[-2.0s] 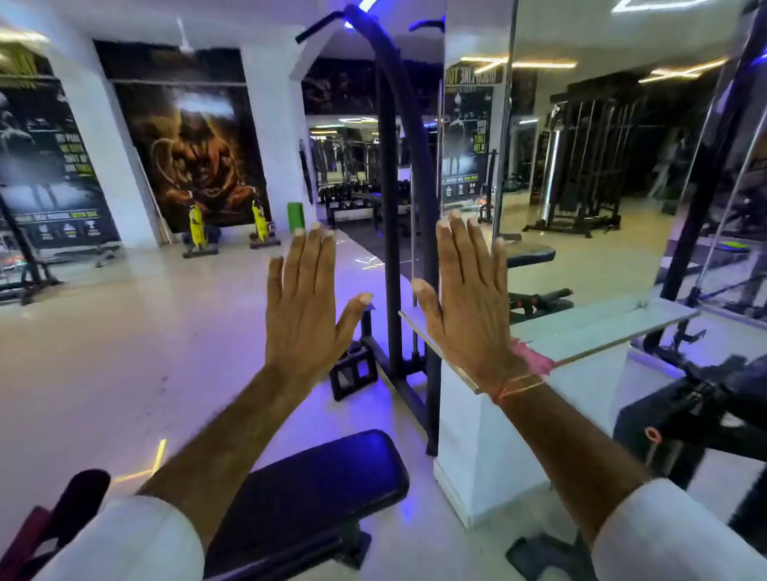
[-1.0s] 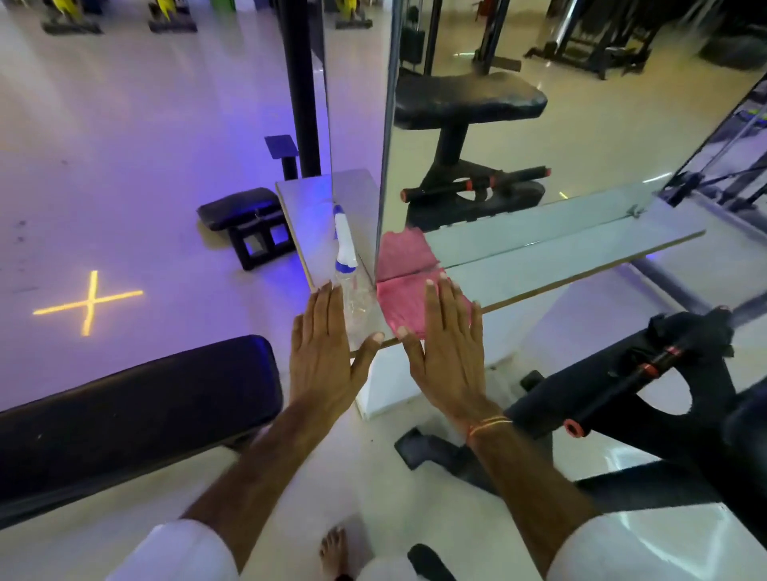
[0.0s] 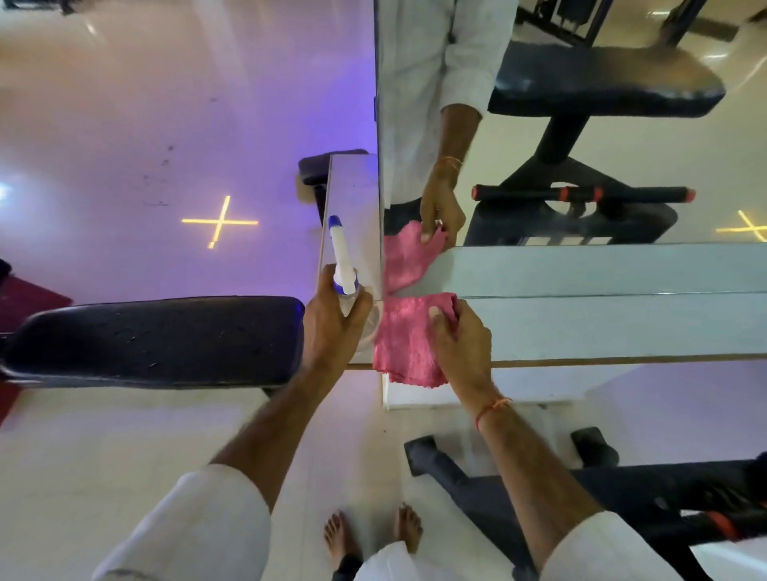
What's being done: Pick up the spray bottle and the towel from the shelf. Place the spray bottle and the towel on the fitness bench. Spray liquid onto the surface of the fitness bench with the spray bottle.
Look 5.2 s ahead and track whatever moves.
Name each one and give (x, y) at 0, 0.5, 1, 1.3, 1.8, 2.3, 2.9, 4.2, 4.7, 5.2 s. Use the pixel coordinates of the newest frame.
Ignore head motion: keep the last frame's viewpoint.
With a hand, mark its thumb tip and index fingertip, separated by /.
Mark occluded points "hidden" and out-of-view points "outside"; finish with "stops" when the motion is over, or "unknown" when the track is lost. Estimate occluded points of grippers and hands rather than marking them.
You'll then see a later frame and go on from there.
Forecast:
clear spray bottle with white and blue nozzle: (352, 300) (219, 379) outside outside (63, 334) (90, 339) (52, 355) outside (56, 365) (19, 403)
pink towel: (412, 338) (299, 366) (76, 397) (81, 347) (133, 324) (169, 331) (179, 332) stops
left hand: (367, 289)/(352, 280) (228, 343)/(221, 355) outside (5, 347)/outside (87, 319)/(80, 306) (110, 326)/(109, 314) (79, 340)/(70, 327) (24, 367)/(21, 377) (82, 343)/(78, 351) (42, 377)/(40, 387)
right hand: (434, 305)/(434, 312) (303, 331)/(301, 335) (80, 360)/(86, 365) (79, 325)/(85, 333) (130, 306)/(135, 309) (178, 330)/(185, 308) (117, 342)/(123, 318) (75, 363)/(87, 334) (116, 362)/(129, 334) (109, 370)/(118, 343)

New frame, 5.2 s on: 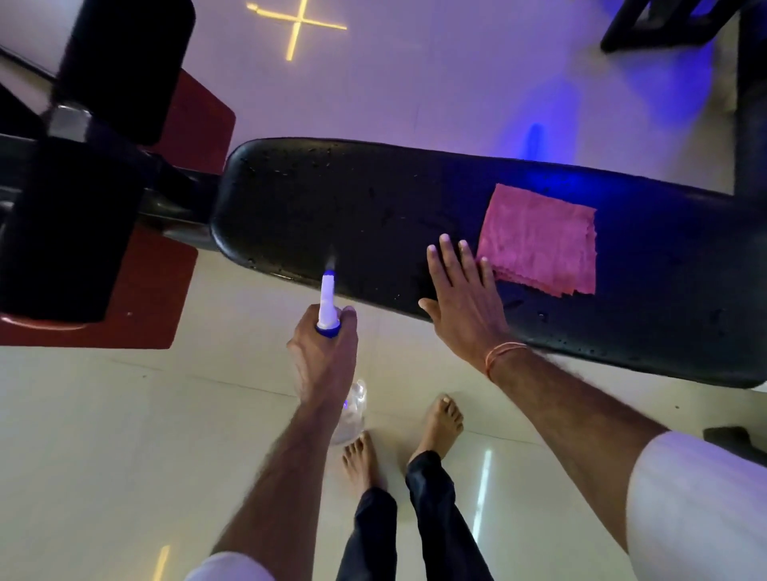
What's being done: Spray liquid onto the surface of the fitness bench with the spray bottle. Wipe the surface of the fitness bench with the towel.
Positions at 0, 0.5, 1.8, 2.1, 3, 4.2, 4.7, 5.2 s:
clear spray bottle with white and blue nozzle: (337, 369) (359, 377) (508, 214) (556, 216) (550, 225) stops
pink towel: (539, 240) (539, 240) (542, 235) (683, 267) (516, 305) (282, 176) (284, 189) (281, 193)
left hand: (346, 309)/(344, 327) (384, 337)/(375, 345) (567, 165)/(543, 148) (623, 177)/(599, 163) (498, 284)/(497, 282) (293, 156)/(274, 129) (303, 175)/(288, 140) (297, 182)/(272, 148)
right hand: (424, 297)/(437, 244) (425, 310)/(437, 259) (578, 217)/(580, 225) (701, 242)/(695, 237) (562, 280)/(538, 274) (332, 190)/(337, 155) (328, 186)/(337, 156) (323, 183)/(336, 155)

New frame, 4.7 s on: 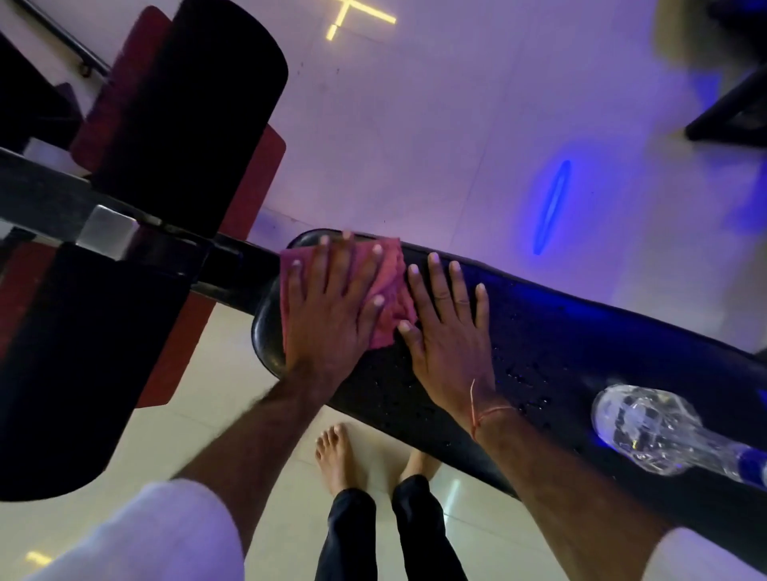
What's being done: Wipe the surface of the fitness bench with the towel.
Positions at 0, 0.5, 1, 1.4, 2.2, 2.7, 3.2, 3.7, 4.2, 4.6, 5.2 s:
pink towel: (348, 294) (341, 297) (319, 288) (305, 314) (385, 343) (404, 302) (440, 297) (415, 367) (392, 372) (420, 397) (451, 392)
left hand: (377, 290)/(365, 243) (368, 296)/(344, 247) (334, 279)/(295, 244) (314, 305)/(266, 285) (420, 337)/(397, 288) (435, 305)/(433, 253) (475, 306)/(478, 264) (439, 378)/(457, 333) (418, 374)/(406, 326) (451, 403)/(440, 357) (484, 400)/(475, 348)
right hand: (407, 314)/(419, 270) (404, 316)/(419, 270) (388, 335)/(392, 287) (394, 341)/(392, 290) (449, 360)/(455, 309) (466, 365)/(486, 323) (482, 377)/(505, 338) (478, 391)/(503, 348) (479, 430)/(497, 382) (499, 450)/(514, 398) (527, 440)/(545, 394)

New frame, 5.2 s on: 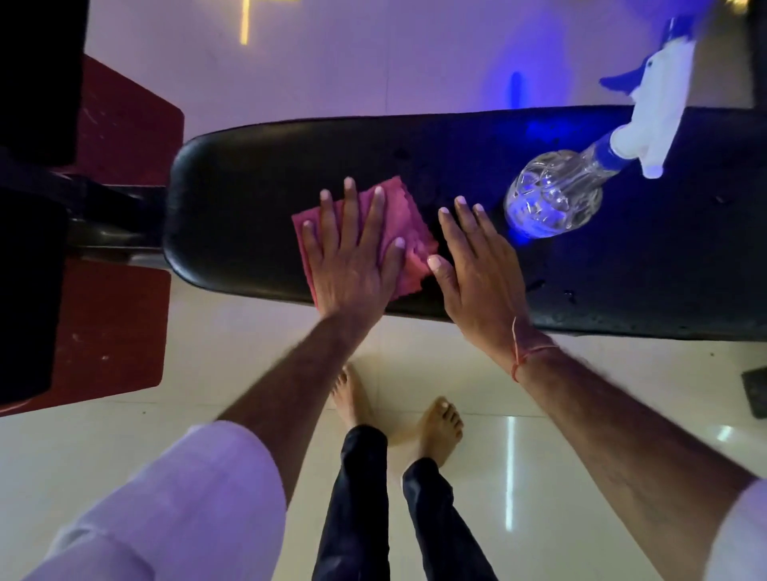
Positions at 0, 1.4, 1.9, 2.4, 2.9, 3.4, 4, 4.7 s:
pink towel: (362, 242) (441, 144) (436, 184) (443, 190) (443, 254) (454, 285) (438, 227) (435, 178)
left hand: (394, 237)/(369, 191) (467, 146)/(477, 102) (465, 200)/(485, 159) (475, 200)/(488, 153) (488, 256)/(474, 205) (493, 297)/(483, 248) (478, 232)/(458, 179) (473, 183)/(458, 129)
right hand: (436, 251)/(450, 210) (440, 243)/(475, 219) (454, 257)/(485, 236) (471, 271)/(494, 246) (521, 287)/(531, 254) (531, 307)/(537, 259) (538, 286)/(550, 251) (503, 266)/(548, 244)

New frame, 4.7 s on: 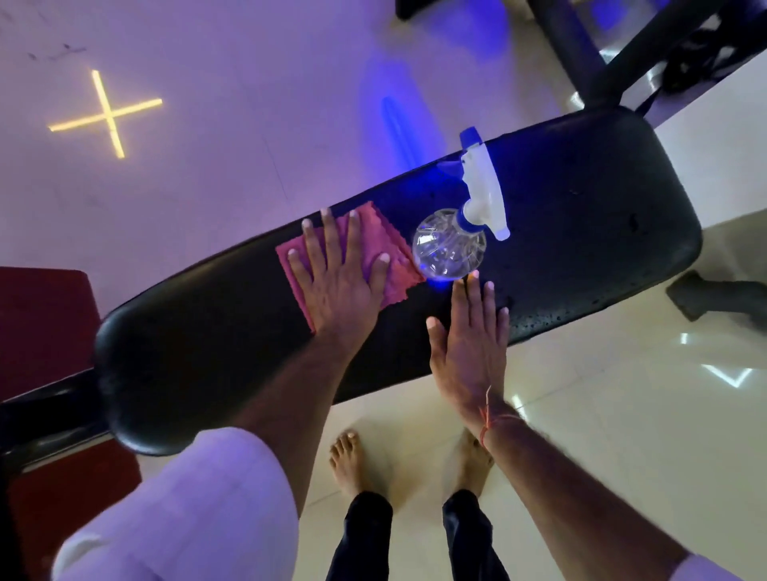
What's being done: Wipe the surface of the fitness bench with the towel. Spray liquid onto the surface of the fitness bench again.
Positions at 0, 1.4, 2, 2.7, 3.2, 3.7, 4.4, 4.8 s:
clear spray bottle with white and blue nozzle: (458, 235) (693, 241) (721, 308) (662, 401) (589, 329) (613, 412) (499, 254) (447, 245)
pink towel: (348, 264) (345, 293) (345, 293) (345, 293) (345, 293) (345, 293) (358, 288) (318, 315)
left hand: (381, 257)/(349, 217) (594, 242)/(580, 165) (601, 240)/(590, 161) (525, 302)/(497, 233) (495, 310)/(461, 240) (484, 319)/(452, 253) (376, 270)/(335, 223) (302, 292)/(288, 292)
right hand: (436, 315)/(463, 280) (671, 160)/(692, 131) (704, 211)/(694, 202) (621, 305)/(619, 318) (548, 243)/(542, 243) (547, 328)/(542, 330) (460, 198)/(459, 190) (411, 178)/(417, 176)

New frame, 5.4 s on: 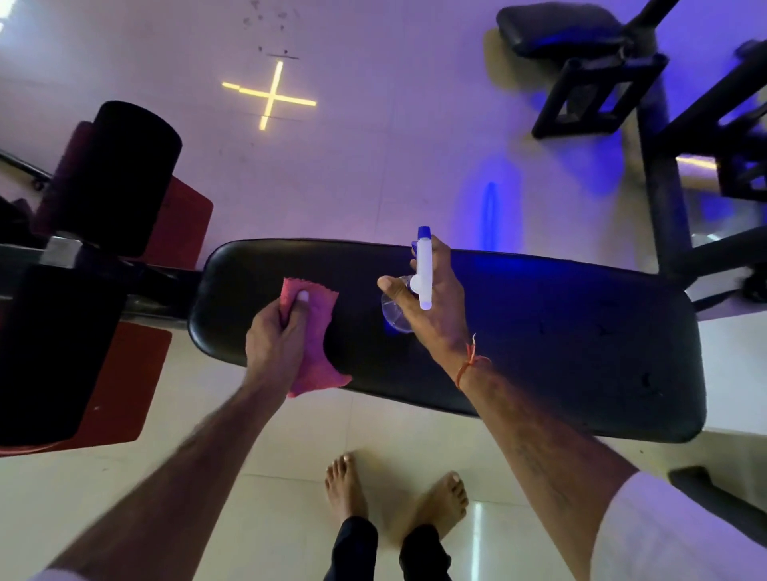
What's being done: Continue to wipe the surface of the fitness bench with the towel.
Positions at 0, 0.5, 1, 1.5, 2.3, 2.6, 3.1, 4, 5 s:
pink towel: (309, 339) (358, 368) (495, 377) (657, 322) (651, 303) (655, 322) (666, 330) (660, 402) (617, 396)
left hand: (302, 292)/(310, 316) (355, 317)/(361, 328) (497, 355)/(494, 336) (642, 323)/(638, 282) (627, 364)/(622, 279) (630, 364)/(618, 274) (637, 354)/(631, 299) (616, 357)/(625, 323) (598, 342)/(618, 320)
right hand: (380, 280)/(418, 245) (424, 339)/(457, 305) (533, 365)/(522, 360) (700, 314)/(698, 316) (646, 280)/(645, 268) (646, 312)/(656, 284) (659, 319)/(676, 295) (661, 386)/(684, 373) (613, 383)/(636, 365)

